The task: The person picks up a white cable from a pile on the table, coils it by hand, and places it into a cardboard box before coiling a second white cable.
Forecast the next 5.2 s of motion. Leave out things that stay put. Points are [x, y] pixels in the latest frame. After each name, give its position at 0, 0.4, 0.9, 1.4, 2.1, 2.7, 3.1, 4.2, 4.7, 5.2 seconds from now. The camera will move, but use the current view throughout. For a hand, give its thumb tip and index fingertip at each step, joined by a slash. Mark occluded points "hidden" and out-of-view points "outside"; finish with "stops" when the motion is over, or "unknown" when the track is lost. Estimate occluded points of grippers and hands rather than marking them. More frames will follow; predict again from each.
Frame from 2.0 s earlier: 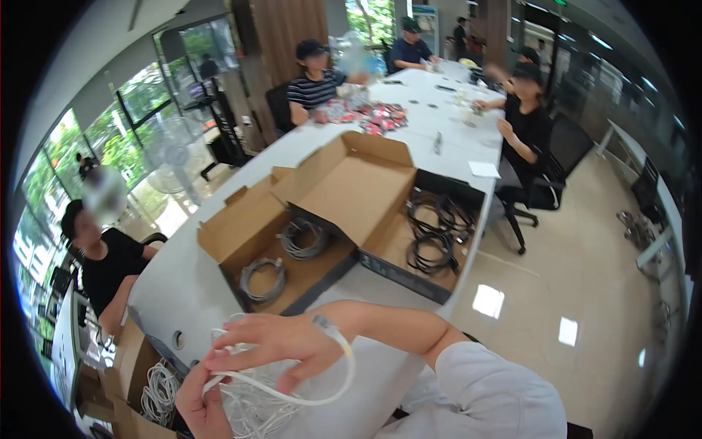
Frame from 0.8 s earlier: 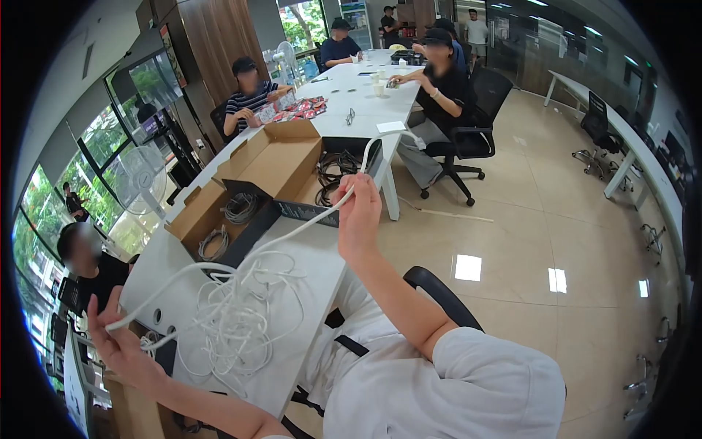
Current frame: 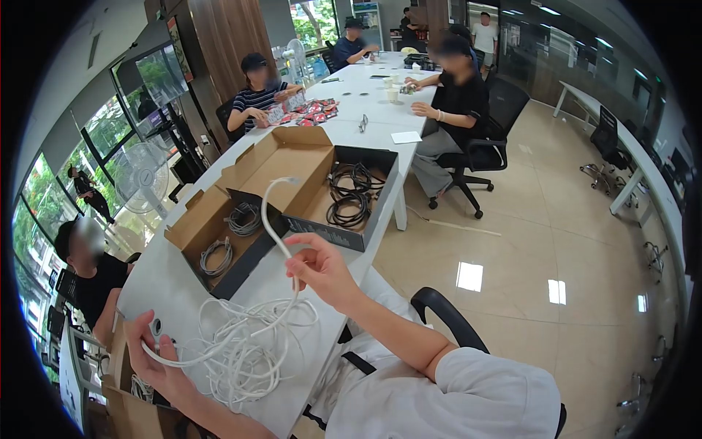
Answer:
white network cable: [244, 342] [259, 391] [252, 402] [228, 367] [218, 378] [244, 382] [244, 388] [233, 371] [223, 377] [227, 380]
left hand: [165, 336]/[147, 315] [178, 418]/[134, 375] outside/[83, 335] [99, 350]/[99, 308] [111, 360]/[125, 311] [194, 315]/[173, 284] [208, 340]/[157, 285] [176, 365]/[179, 363] [128, 377]/[143, 374] [165, 342]/[178, 339]
right hand: [287, 263]/[286, 245] [293, 357]/[283, 337] [299, 346]/[280, 350] [256, 328]/[259, 327] [265, 318]/[250, 314] [256, 346]/[243, 344] [257, 307]/[259, 324] [284, 257]/[279, 270] [288, 255]/[284, 256] [275, 296]/[262, 277]

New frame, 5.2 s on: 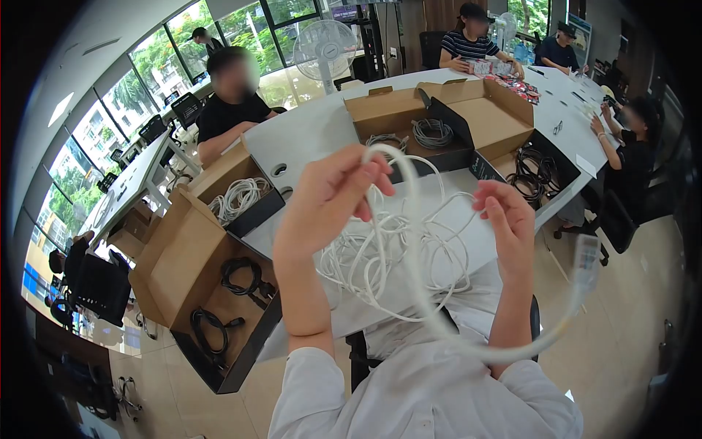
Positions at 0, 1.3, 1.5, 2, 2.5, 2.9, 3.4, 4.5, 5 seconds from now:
white network cable: [386, 247] [435, 242] [429, 241] [425, 243] [418, 235] [414, 242] [399, 254] [408, 248] [384, 238]
left hand: [372, 166]/[384, 174] [414, 243]/[433, 228] [406, 241]/[436, 221] [409, 248]/[443, 215] [410, 230]/[440, 195] [411, 233]/[440, 198] [411, 226]/[438, 194] [408, 220]/[416, 200] [355, 223]/[379, 185]
right hand: [484, 204]/[482, 181] [569, 195]/[557, 172] [557, 190]/[541, 176] [555, 195]/[535, 185] [549, 196]/[539, 173] [521, 198]/[507, 184] [435, 239]/[422, 225] [432, 228]/[432, 205] [431, 232]/[433, 201]

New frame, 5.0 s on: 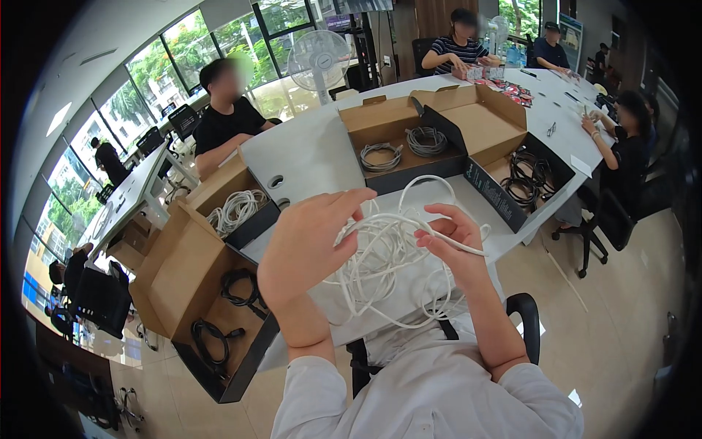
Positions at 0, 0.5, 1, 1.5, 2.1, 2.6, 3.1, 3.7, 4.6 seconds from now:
white network cable: [378, 247] [376, 247] [388, 239] [387, 240] [386, 243] [382, 243] [390, 247] [405, 246] [437, 254]
left hand: [349, 234]/[371, 196] [328, 223]/[355, 187] [289, 206]/[315, 171] [306, 202]/[339, 176] [319, 204]/[350, 182] [320, 201]/[349, 178] [301, 194]/[322, 180] [357, 206]/[391, 186] [417, 229]/[440, 211]
right hand: [424, 240]/[426, 210] [434, 235]/[418, 219] [436, 232]/[420, 205] [433, 232]/[420, 210] [436, 234]/[425, 203] [436, 236]/[425, 213] [437, 226]/[429, 225] [474, 222]/[449, 214] [455, 276]/[443, 288]

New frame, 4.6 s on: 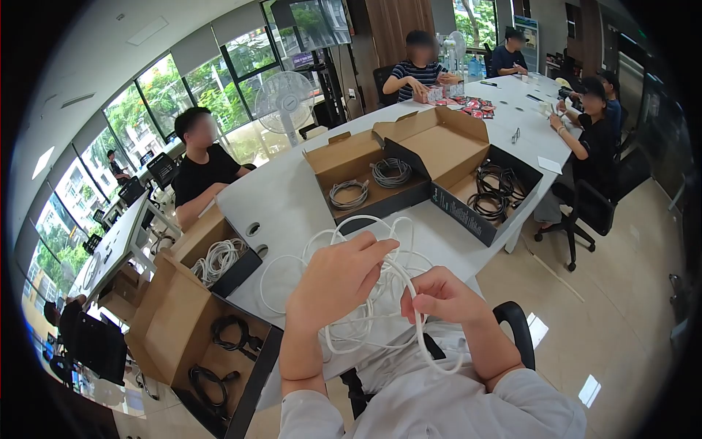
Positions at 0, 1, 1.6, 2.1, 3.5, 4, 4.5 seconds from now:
white network cable: [395, 285] [411, 270] [379, 270] [361, 274] [388, 282] [366, 299] [364, 305]
left hand: [375, 265]/[394, 245] [388, 282]/[383, 273] [339, 254]/[340, 240] [327, 247]/[322, 232] [371, 229]/[367, 245] [375, 227]/[394, 229] [362, 230]/[385, 249]
right hand: [414, 303]/[407, 315] [473, 261]/[451, 266] [415, 271]/[405, 273] [410, 241]/[400, 252] [446, 246]/[436, 233] [443, 269]/[433, 267] [418, 265]/[408, 268]

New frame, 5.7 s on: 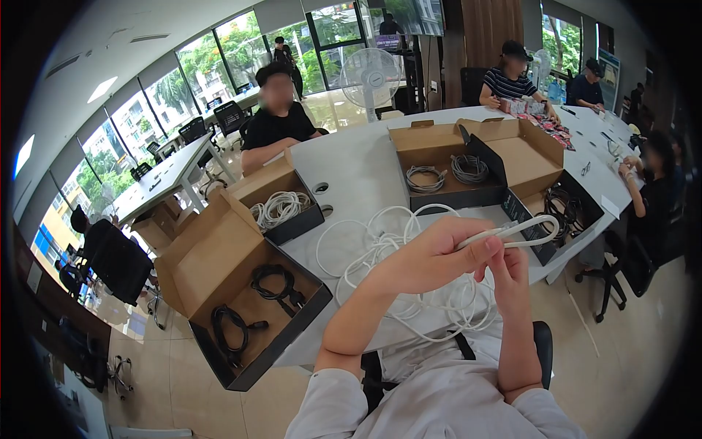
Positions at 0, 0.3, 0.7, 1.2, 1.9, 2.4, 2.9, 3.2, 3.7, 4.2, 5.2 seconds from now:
white network cable: [444, 291] [450, 293] [449, 296] [445, 296] [414, 261] [394, 259] [404, 236] [398, 243] [385, 246] [388, 256] [398, 262]
left hand: [498, 236]/[495, 266] [497, 235]/[491, 276] [501, 252]/[493, 276] [487, 234]/[481, 266] [293, 294]/[329, 306] [251, 339]/[275, 346] [350, 288]/[364, 306] [379, 276]/[390, 294] [391, 292]/[390, 294] [359, 282]/[359, 277] [419, 301]/[424, 293]
right hand: [488, 247]/[476, 250] [487, 252]/[475, 251] [485, 251]/[476, 253] [483, 246]/[470, 250] [395, 312]/[393, 315] [398, 297]/[401, 290] [441, 244]/[428, 221] [448, 244]/[442, 211] [447, 288]/[410, 263] [405, 304]/[387, 307] [416, 375]/[413, 372]

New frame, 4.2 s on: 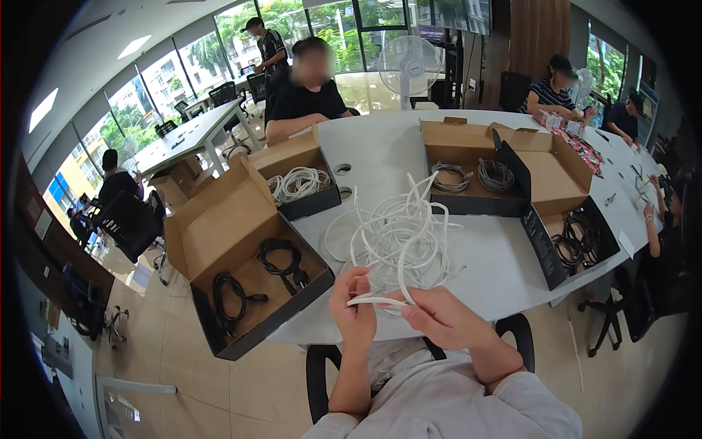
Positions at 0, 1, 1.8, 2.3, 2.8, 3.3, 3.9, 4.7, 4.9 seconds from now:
white network cable: [397, 255] [406, 262] [402, 267] [410, 270] [401, 273] [405, 279] [400, 269] [391, 264] [393, 252]
left hand: [363, 275]/[365, 270] [420, 306]/[427, 299] [440, 297]/[443, 297] [428, 304]/[441, 293] [416, 300]/[427, 286] [400, 291]/[413, 294] [372, 291]/[383, 288] [351, 270]/[367, 270] [353, 264]/[371, 269]
right hand: [405, 309]/[386, 308] [401, 380]/[399, 375] [391, 376]/[401, 366] [399, 379]/[404, 372] [398, 379]/[399, 375] [394, 385]/[400, 378] [384, 380]/[388, 372] [410, 297]/[401, 283] [409, 296]/[407, 277]

